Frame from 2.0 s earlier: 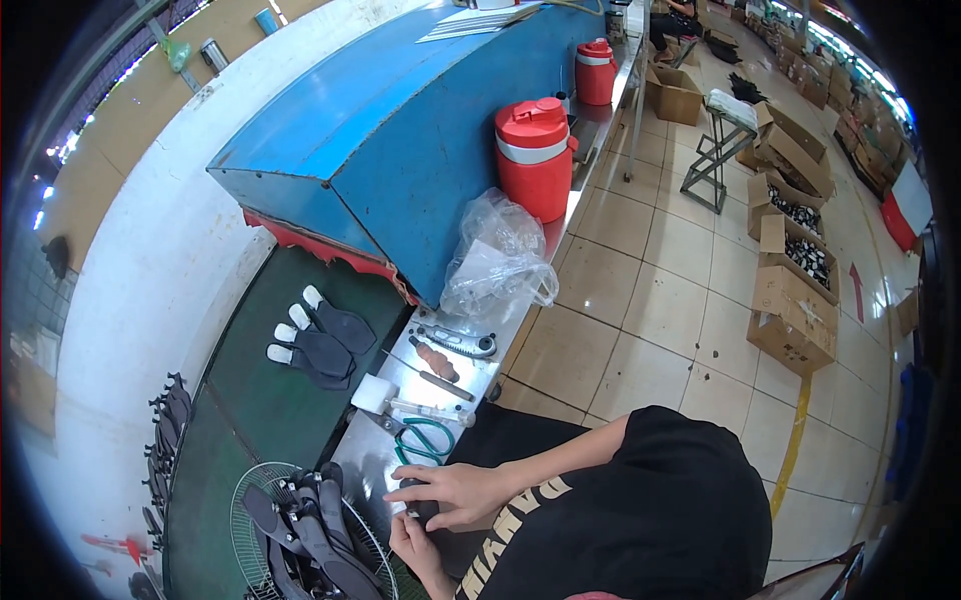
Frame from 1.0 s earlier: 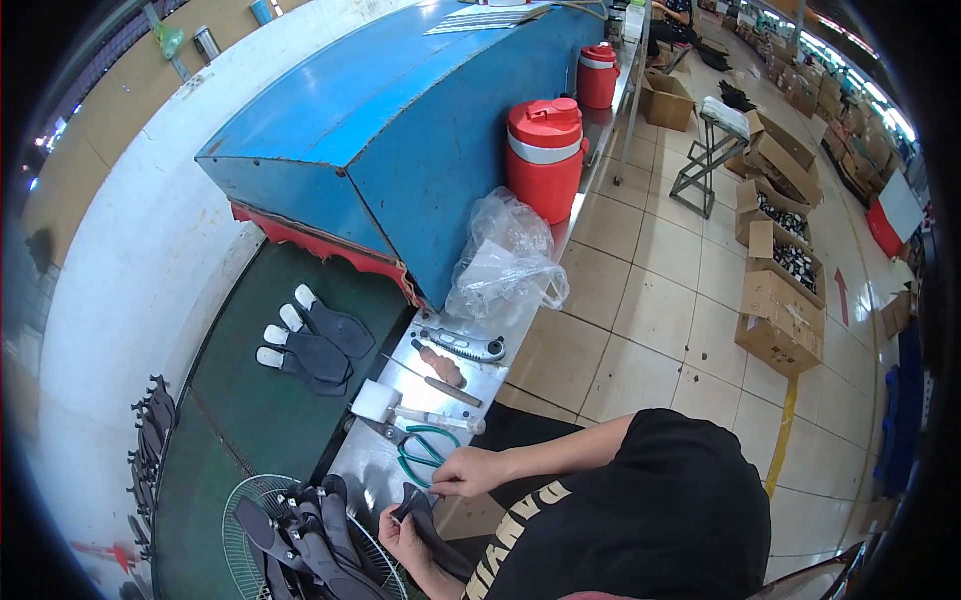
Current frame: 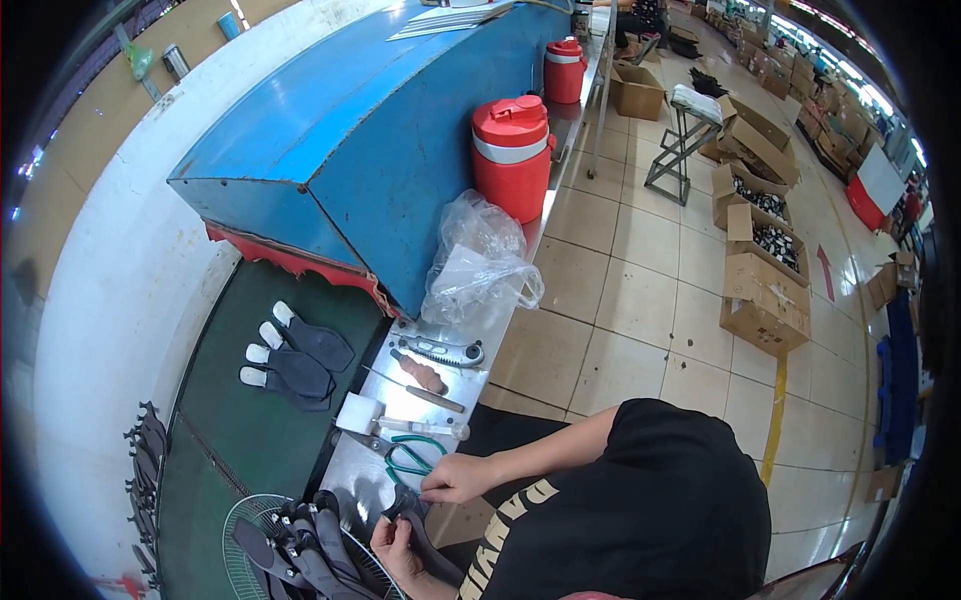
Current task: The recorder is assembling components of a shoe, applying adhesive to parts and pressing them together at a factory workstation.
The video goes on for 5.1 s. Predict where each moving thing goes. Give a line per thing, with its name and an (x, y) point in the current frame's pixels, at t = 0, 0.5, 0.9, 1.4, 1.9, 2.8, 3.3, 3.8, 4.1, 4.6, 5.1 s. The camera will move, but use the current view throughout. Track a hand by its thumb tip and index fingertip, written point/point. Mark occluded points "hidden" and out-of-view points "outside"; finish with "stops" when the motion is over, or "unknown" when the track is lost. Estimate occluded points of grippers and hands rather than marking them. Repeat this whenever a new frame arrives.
black high-heeled shoe sole: (417, 534) (418, 532) (418, 534) (416, 533) (418, 536) (436, 530) (440, 522) (437, 526) stops
left hand: (407, 522)/(396, 512) (408, 523)/(397, 519) (406, 522)/(391, 513) (405, 522)/(391, 516) (405, 522)/(390, 518) (428, 523)/(413, 523) (429, 522)/(421, 524) (429, 524)/(416, 527) (423, 526)/(414, 525) (431, 526)/(421, 529) (423, 528)/(415, 529)

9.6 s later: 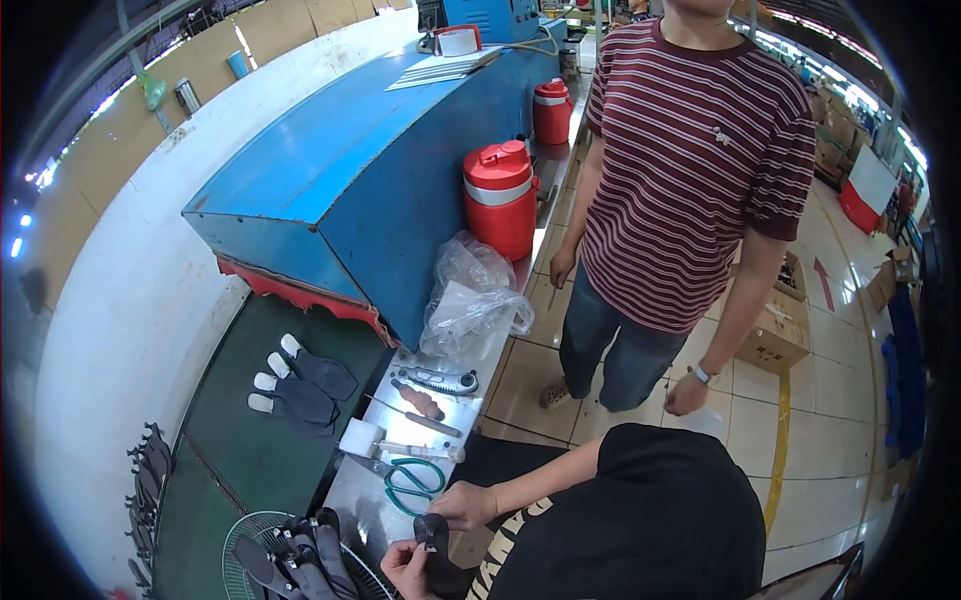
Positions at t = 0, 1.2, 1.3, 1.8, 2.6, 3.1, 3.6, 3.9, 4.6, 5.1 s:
right hand: (442, 527)/(430, 520) (442, 528)/(432, 521) (442, 528)/(431, 521) (443, 531)/(432, 524) (441, 528)/(435, 520) (438, 529)/(431, 521) (463, 536)/(457, 526) (461, 533)/(452, 519) (459, 540)/(416, 513) (450, 539)/(432, 527)

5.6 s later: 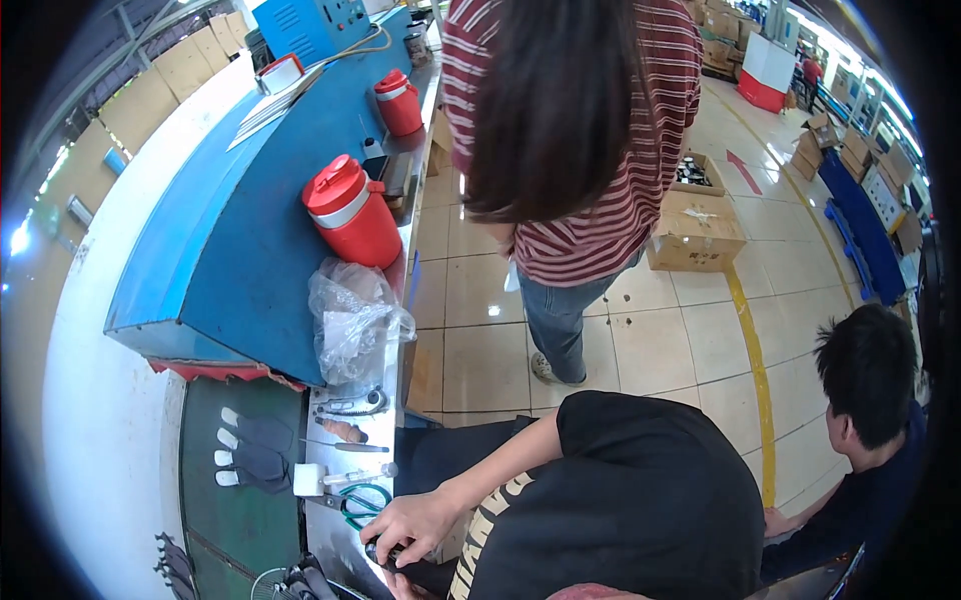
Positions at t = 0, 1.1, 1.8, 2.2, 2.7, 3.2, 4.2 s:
black high-heeled shoe sole: (402, 562) (405, 571) (432, 578) (438, 576) (435, 574) (441, 568) (430, 585)
left hand: (397, 574)/(391, 563) (401, 578)/(385, 565) (414, 576)/(409, 556) (423, 574)/(425, 557) (423, 577)/(421, 562) (425, 571)/(432, 563) outside/(416, 592)
right hand: (405, 561)/(391, 558) (411, 565)/(390, 557) (417, 563)/(385, 564) (421, 560)/(400, 561) (422, 562)/(402, 564) (427, 555)/(409, 557) (399, 552)/(384, 561)

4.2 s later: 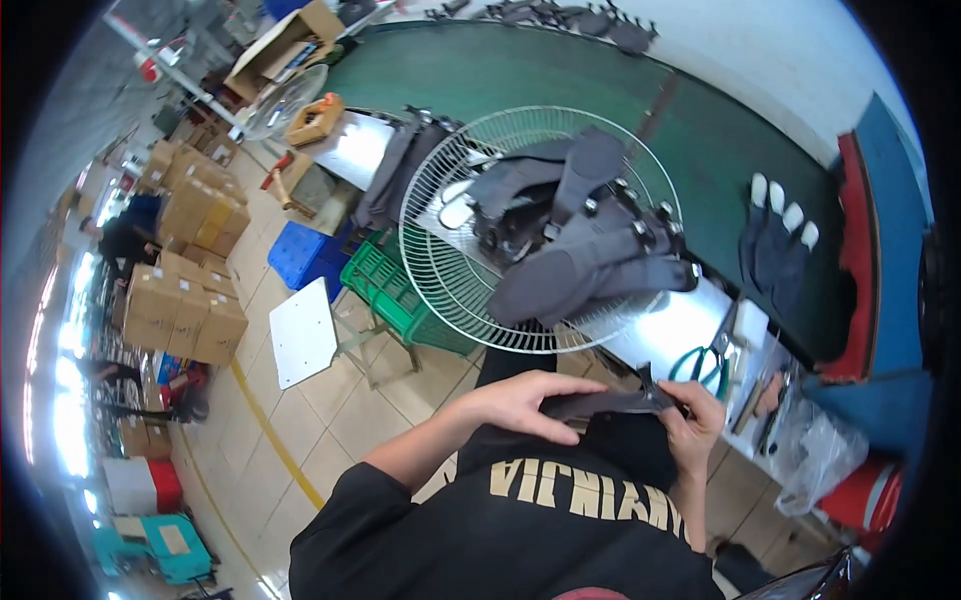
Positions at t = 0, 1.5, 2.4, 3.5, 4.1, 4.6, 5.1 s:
black high-heeled shoe sole: (601, 402) (405, 133) (395, 155) stops
left hand: (572, 444)/(605, 388) (417, 143)/(395, 129) (493, 155)/(491, 148) (577, 320)/(609, 307) (616, 345)/(638, 328) (626, 381)/(638, 358) (615, 392)/(635, 367)
right hand: (659, 405)/(661, 385) (619, 345)/(621, 341) (624, 341)/(626, 340) (646, 404)/(650, 386) (618, 416)/(626, 392) (642, 397)/(658, 362) (645, 400)/(657, 373)

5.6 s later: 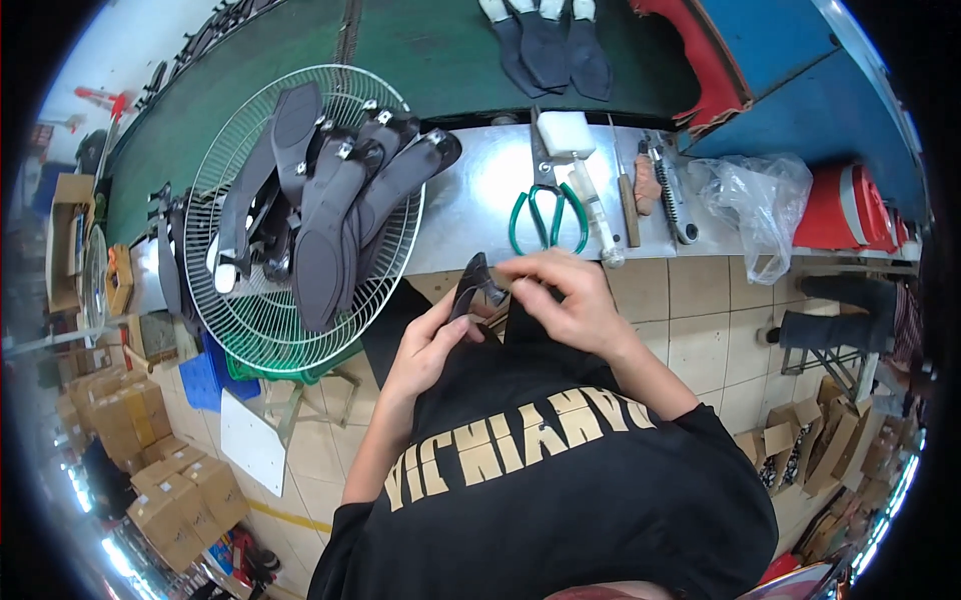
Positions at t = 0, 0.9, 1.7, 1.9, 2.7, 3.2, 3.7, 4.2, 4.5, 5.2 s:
black high-heeled shoe sole: (468, 292) (457, 307) (451, 349) (450, 352) (448, 357) (446, 352) (438, 348) (430, 337) (427, 332) hidden
white sponge block: (565, 133) (460, 269) (437, 318) (441, 315) (441, 318) (435, 317) (423, 318) (405, 317) (402, 313) hidden
clear glue syringe: (595, 210) (535, 301) (541, 311) (508, 339) (500, 345) (511, 334) (517, 322) (514, 318) (510, 322) (507, 325)
left hand: (464, 321)/(476, 282) (449, 329)/(465, 306) (455, 364)/(457, 340) (455, 363)/(455, 339) (451, 365)/(451, 344) (456, 362)/(447, 341) (453, 350)/(442, 334) (441, 340)/(424, 326) (435, 334)/(420, 321) unknown
right hand: (521, 285)/(510, 267) (554, 322)/(530, 288) (585, 317)/(553, 292) (552, 340)/(515, 326) (542, 343)/(509, 333) (560, 329)/(524, 319) (556, 321)/(528, 307) (550, 328)/(525, 308) (543, 333)/(520, 312) (542, 338)/(517, 315)

